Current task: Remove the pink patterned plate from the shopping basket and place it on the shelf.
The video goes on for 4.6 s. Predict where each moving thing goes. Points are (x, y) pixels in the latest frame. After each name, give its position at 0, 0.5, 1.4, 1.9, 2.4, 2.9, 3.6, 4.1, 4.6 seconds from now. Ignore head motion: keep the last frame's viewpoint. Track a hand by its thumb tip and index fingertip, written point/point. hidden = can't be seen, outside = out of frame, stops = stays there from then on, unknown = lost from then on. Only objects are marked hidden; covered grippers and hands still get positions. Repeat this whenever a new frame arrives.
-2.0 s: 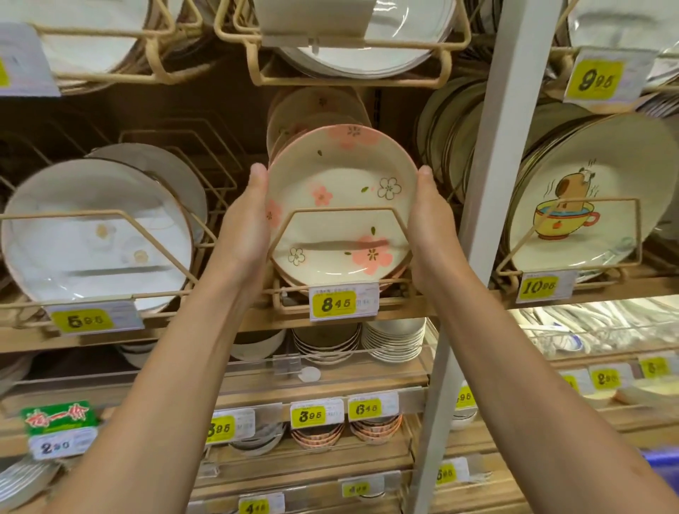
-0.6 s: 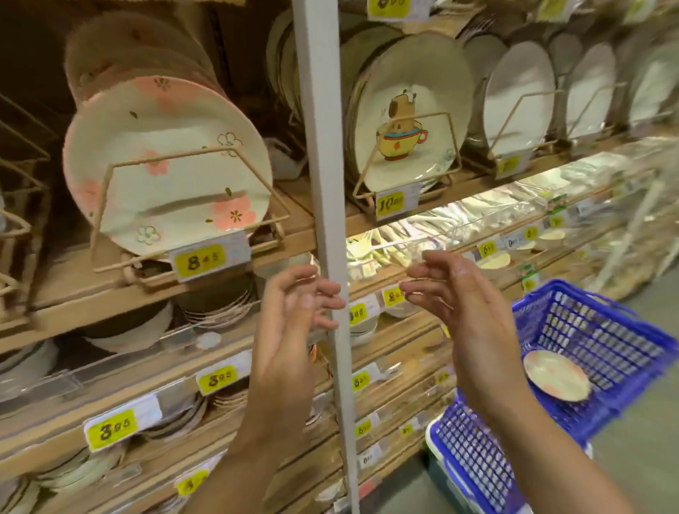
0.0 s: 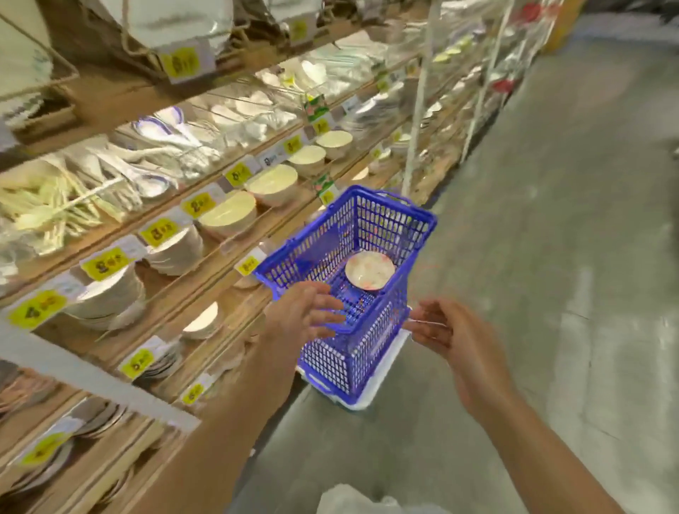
pink floral plate: (369, 270) (369, 270) (369, 270) (373, 267) (373, 287) (363, 261) (347, 166) (338, 143) (372, 211)
left hand: (311, 288)/(330, 293) (447, 267)/(467, 271) (378, 199)/(387, 197) (352, 257)/(357, 259) (366, 280)/(363, 289) (351, 253)/(348, 258) (337, 151)/(324, 144) (333, 136)/(324, 117) (410, 205)/(399, 180)
right hand: (438, 303)/(417, 305) (534, 291)/(518, 289) (417, 192)/(415, 194) (363, 239)/(364, 242) (368, 262)/(363, 258) (362, 225)/(362, 233) (356, 121)/(346, 127) (336, 86)/(319, 82) (344, 143)/(342, 122)

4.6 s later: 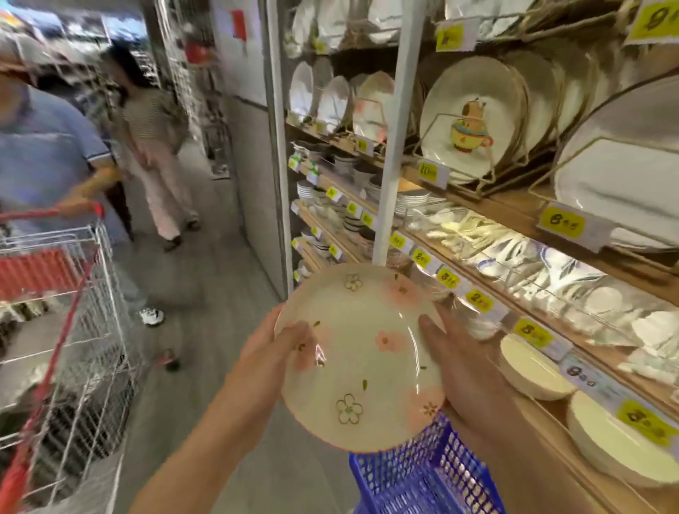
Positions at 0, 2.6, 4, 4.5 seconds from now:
pink floral plate: (363, 357) (336, 56) (364, 105) (364, 105)
left hand: (306, 324)/(320, 306) (330, 45)/(334, 37) (359, 82)/(371, 82) (354, 83)/(371, 80)
right hand: (419, 312)/(419, 290) (378, 45)/(367, 37) (396, 87)/(395, 86) (388, 88)/(400, 85)

